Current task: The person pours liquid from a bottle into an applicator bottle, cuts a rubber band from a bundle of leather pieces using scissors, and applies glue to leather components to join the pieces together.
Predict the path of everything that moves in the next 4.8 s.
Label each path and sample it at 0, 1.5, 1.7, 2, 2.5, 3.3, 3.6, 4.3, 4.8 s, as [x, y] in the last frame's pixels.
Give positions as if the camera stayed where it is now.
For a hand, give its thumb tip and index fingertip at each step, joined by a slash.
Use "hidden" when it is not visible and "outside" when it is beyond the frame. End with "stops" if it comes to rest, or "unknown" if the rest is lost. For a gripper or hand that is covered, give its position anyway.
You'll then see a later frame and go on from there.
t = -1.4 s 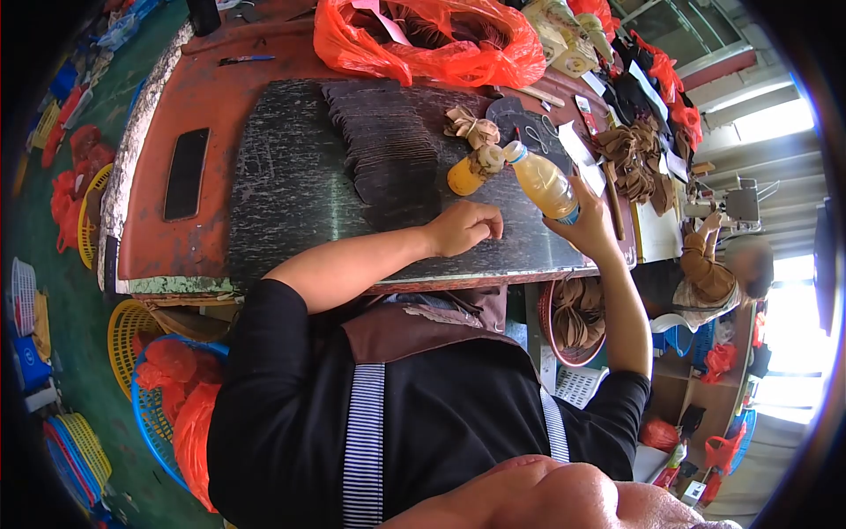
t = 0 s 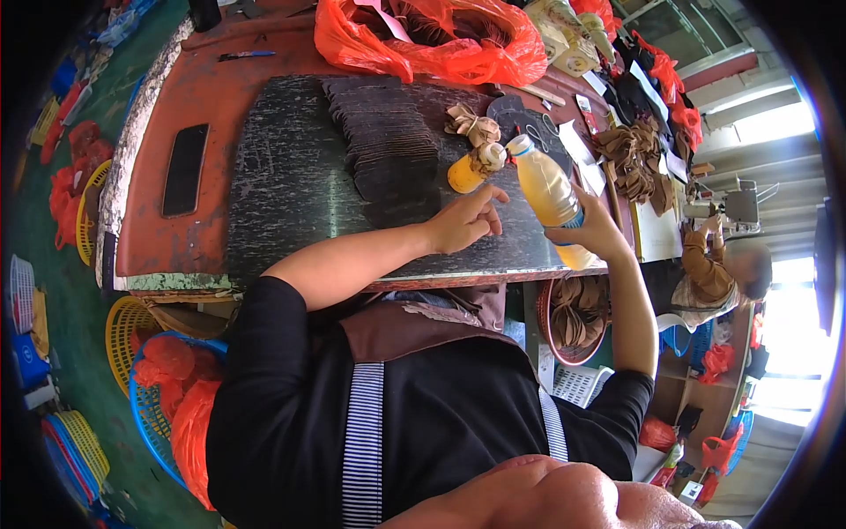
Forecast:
clear plastic bottle with blue label: [550, 196] [548, 200] [544, 204] [548, 202] [567, 196] [588, 247] [592, 268] [601, 306] [597, 256]
blue bottle cap: hidden hidden hidden hidden [578, 221] [569, 211] [674, 257] [691, 290] [670, 243]
left hand: [486, 225]/[504, 203] [486, 229]/[501, 222] [486, 228]/[501, 222] [486, 228]/[501, 221] [523, 242]/[531, 172] [503, 271]/[523, 201] [497, 294]/[520, 217] [499, 334]/[522, 266] [501, 269]/[523, 199]
right hand: [548, 235]/[550, 196] [553, 239]/[563, 189] [548, 244]/[555, 196] [550, 240]/[533, 203] [516, 217]/[532, 171] [558, 211]/[561, 198] [628, 244]/[640, 215] [638, 274]/[637, 234] [621, 226]/[622, 196]

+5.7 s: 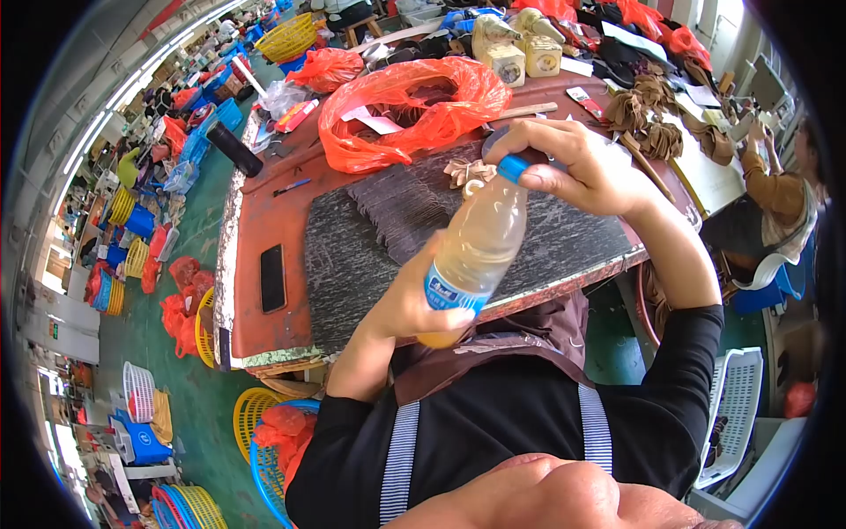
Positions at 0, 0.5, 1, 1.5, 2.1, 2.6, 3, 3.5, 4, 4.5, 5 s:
clear plastic bottle with blue label: [475, 254] [463, 271] [430, 266] [257, 187] [273, 105] [281, 112] stops
blue bottle cap: [514, 168] [490, 186] [421, 205] [229, 154] [260, 84] stops
yellow glue applicator bottle: [472, 190] [472, 190] [472, 190] [472, 190] [472, 190] [472, 190] [472, 190] [476, 206] [539, 192] [520, 180] [496, 164]
red nozzle cap: [520, 174] [520, 174] [520, 174] [520, 174] [520, 174] [520, 174] [520, 174] [535, 154] [549, 145] [525, 127] [503, 124]
left hand: [469, 314]/[472, 237] [420, 327]/[487, 290] [427, 329]/[423, 245] [289, 198]/[264, 178] [293, 110]/[270, 110] [293, 124]/[266, 127] [409, 191]/[381, 152] [493, 216]/[465, 190] [554, 198]/[542, 175] [528, 180]/[536, 170] [521, 170]/[495, 143]
right hand: [521, 189]/[497, 158] [505, 189]/[459, 167] [436, 199]/[400, 186] [465, 120]/[450, 76] [528, 226]/[532, 198] [527, 224]/[529, 198] [522, 165]/[539, 167] [537, 157]/[532, 156] [559, 150]/[535, 143] [535, 133]/[512, 124] [508, 136]/[503, 120]

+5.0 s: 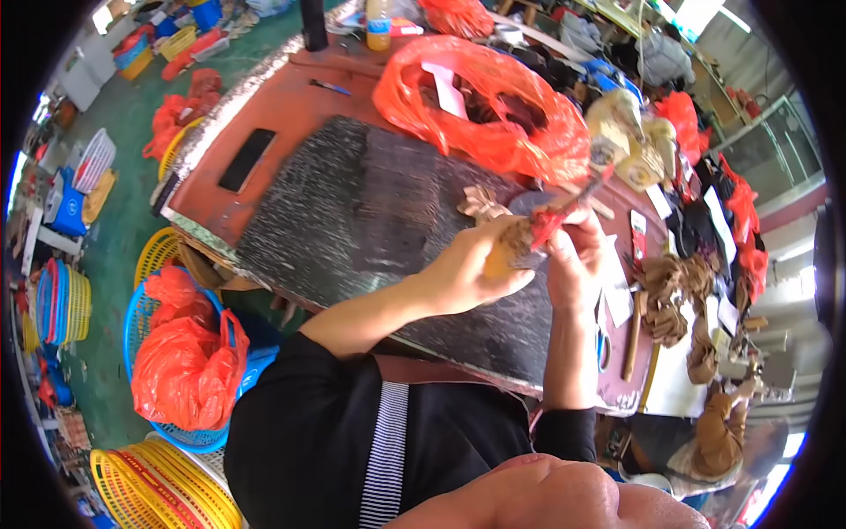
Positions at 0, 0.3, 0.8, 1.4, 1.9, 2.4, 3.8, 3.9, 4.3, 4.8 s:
yellow glue applicator bottle: [509, 250] [484, 266] [474, 225] [422, 350] [396, 318] [378, 333] [531, 289] [535, 291] [548, 284] [551, 303]
red nozzle cap: [553, 222] [530, 208] [507, 204] [485, 304] [435, 283] [431, 300] [492, 266] [496, 272] [522, 265] [505, 270]
dark leather piece with brown reverse: [386, 262] [386, 262] [386, 262] [386, 262] [386, 262] [386, 262] [395, 263] [399, 264] [396, 268] [421, 282]
left hand: [526, 277]/[528, 229] [497, 264]/[528, 247] [492, 248]/[488, 197] [411, 296]/[466, 374] [410, 331]/[437, 311] [372, 343]/[437, 341] [366, 283]/[374, 261] [358, 277]/[372, 263] [356, 277]/[367, 270] [390, 306]/[400, 291]
right hand: [545, 239]/[556, 218] [564, 227]/[536, 191] [492, 209]/[518, 207] [516, 332]/[482, 297] [429, 324]/[437, 267] [435, 343]/[432, 292] [545, 298]/[549, 278] [553, 299]/[554, 282] [573, 290]/[555, 272] [543, 314]/[594, 285]

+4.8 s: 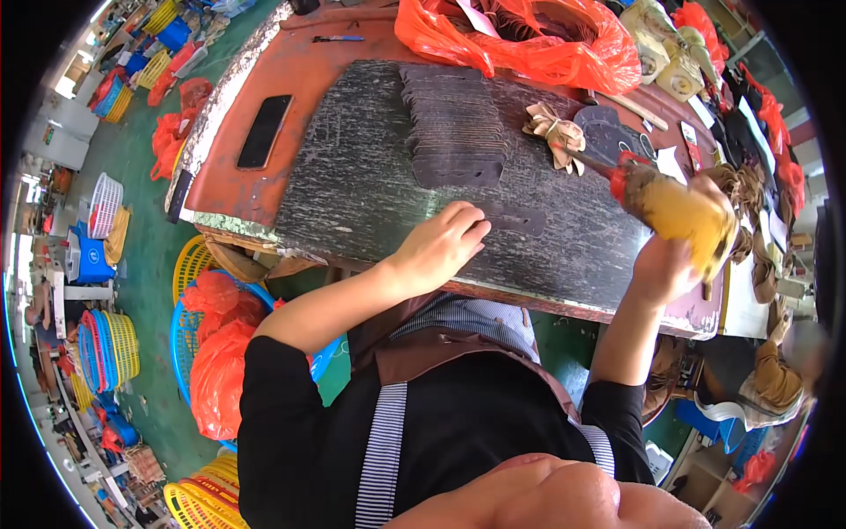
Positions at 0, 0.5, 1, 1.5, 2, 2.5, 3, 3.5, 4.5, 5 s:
yellow glue applicator bottle: [677, 212] [593, 207] [569, 201] [555, 188] [561, 181] [535, 162] [551, 187] [550, 197] [568, 223] [588, 226]
red nozzle cap: [621, 179] [538, 209] [514, 207] [502, 202] [507, 202] [490, 191] [495, 202] [496, 209] [510, 218] [533, 220]
dark leather piece with brown reverse: [504, 217] [495, 215] [494, 216] [493, 215] [494, 214] [494, 215] [493, 216] [505, 234] [497, 215] [501, 215]
left hand: [477, 249]/[486, 230] [476, 258]/[487, 234] [476, 257]/[485, 234] [476, 256]/[484, 231] [475, 256]/[483, 233] [474, 256]/[483, 232] [473, 256]/[482, 232] [471, 233]/[474, 224] [471, 247]/[476, 231] [487, 279]/[499, 228]
right hand: [678, 224]/[713, 187] [579, 209]/[603, 179] [548, 202]/[576, 175] [528, 196]/[575, 137] [653, 209]/[576, 127] [544, 174]/[542, 115] [525, 194]/[556, 158] [520, 207]/[555, 165] [541, 234]/[570, 188] [561, 234]/[592, 195]

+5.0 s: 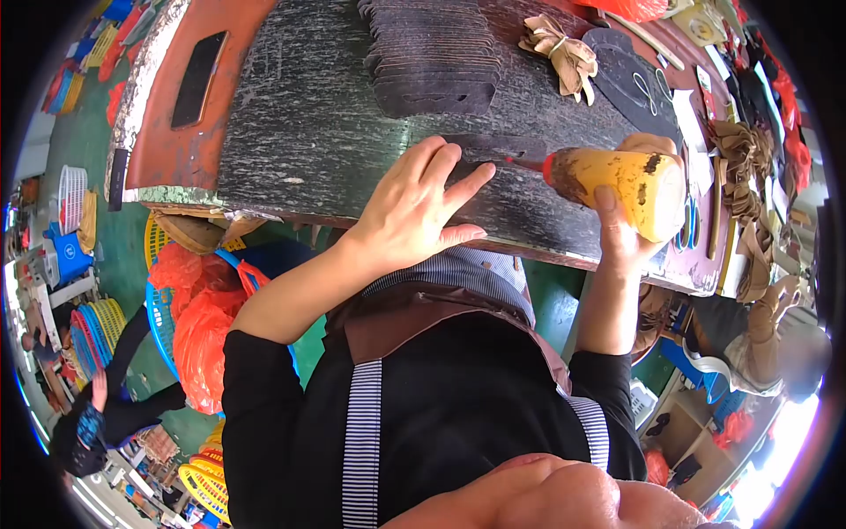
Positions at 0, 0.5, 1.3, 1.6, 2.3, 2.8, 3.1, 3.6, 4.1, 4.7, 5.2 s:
yellow glue applicator bottle: [619, 186] [634, 188] [581, 159] [609, 166] [612, 177] [634, 185] [645, 195] [658, 156] [662, 148] stops
red nozzle cap: [543, 168] [567, 169] [499, 148] [533, 151] [537, 156] [564, 162] [577, 178] [651, 111] [649, 102] stops
dark leather piece with brown reverse: [493, 149] [494, 150] [485, 149] [485, 149] [486, 151] [491, 152] [495, 152] [494, 169] stops
bundle of tan leather pieces: [559, 54] [559, 54] [559, 54] [559, 54] [559, 54] [559, 54] [559, 54] [559, 54] [584, 32] [610, 73] [634, 96]
blue-handled scissors: [687, 222] [687, 222] [687, 222] [687, 222] [687, 222] [687, 222] [687, 222] [687, 222] [687, 222] [696, 235] [619, 233]
left hand: [476, 233]/[492, 169] [478, 235]/[497, 170] [475, 233]/[493, 172] [475, 234]/[493, 169] [474, 233]/[494, 170] [477, 233]/[494, 171] [475, 231]/[487, 171] [537, 100]/[562, 74] [586, 49]/[591, 49] [630, 37]/[642, 62] [649, 73]/[655, 90]
right hand: [582, 191]/[626, 144] [608, 185]/[645, 154] [539, 167]/[584, 121] [566, 166]/[613, 127] [570, 179]/[616, 142] [599, 181]/[641, 153] [627, 193]/[666, 167] [665, 165]/[680, 181] [677, 159]/[690, 154] [687, 237]/[699, 243] [663, 291]/[573, 261]

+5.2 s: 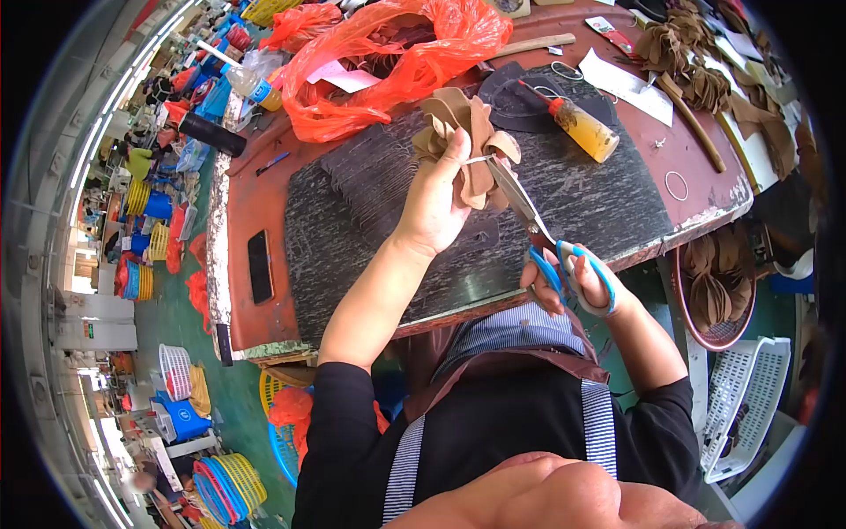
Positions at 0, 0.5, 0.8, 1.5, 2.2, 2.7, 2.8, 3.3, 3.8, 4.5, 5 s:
blue-handled scissors: [543, 238] [535, 234] [560, 225] [656, 143] [665, 164] stops
tan leather strip: hidden hidden hidden hidden [442, 175] [445, 232] [443, 234] [453, 245] [454, 242] [451, 259] [451, 261]
left hand: [448, 129]/[484, 120] [445, 139]/[488, 132] [436, 127]/[465, 123] [451, 121]/[432, 99] [438, 199]/[420, 162] [430, 242]/[434, 242] [421, 238]/[429, 242] [429, 250]/[418, 256] [424, 248]/[415, 249] [431, 298]/[429, 273] [457, 306]/[445, 261]
right hand: [585, 256]/[525, 282] [525, 286]/[528, 259] [541, 268]/[559, 243] [644, 144]/[651, 137] [453, 174]/[452, 162] [459, 227]/[464, 223] [459, 228]/[467, 226] [476, 233]/[487, 230] [484, 227]/[490, 216] [498, 274]/[484, 251] [477, 282]/[455, 250]

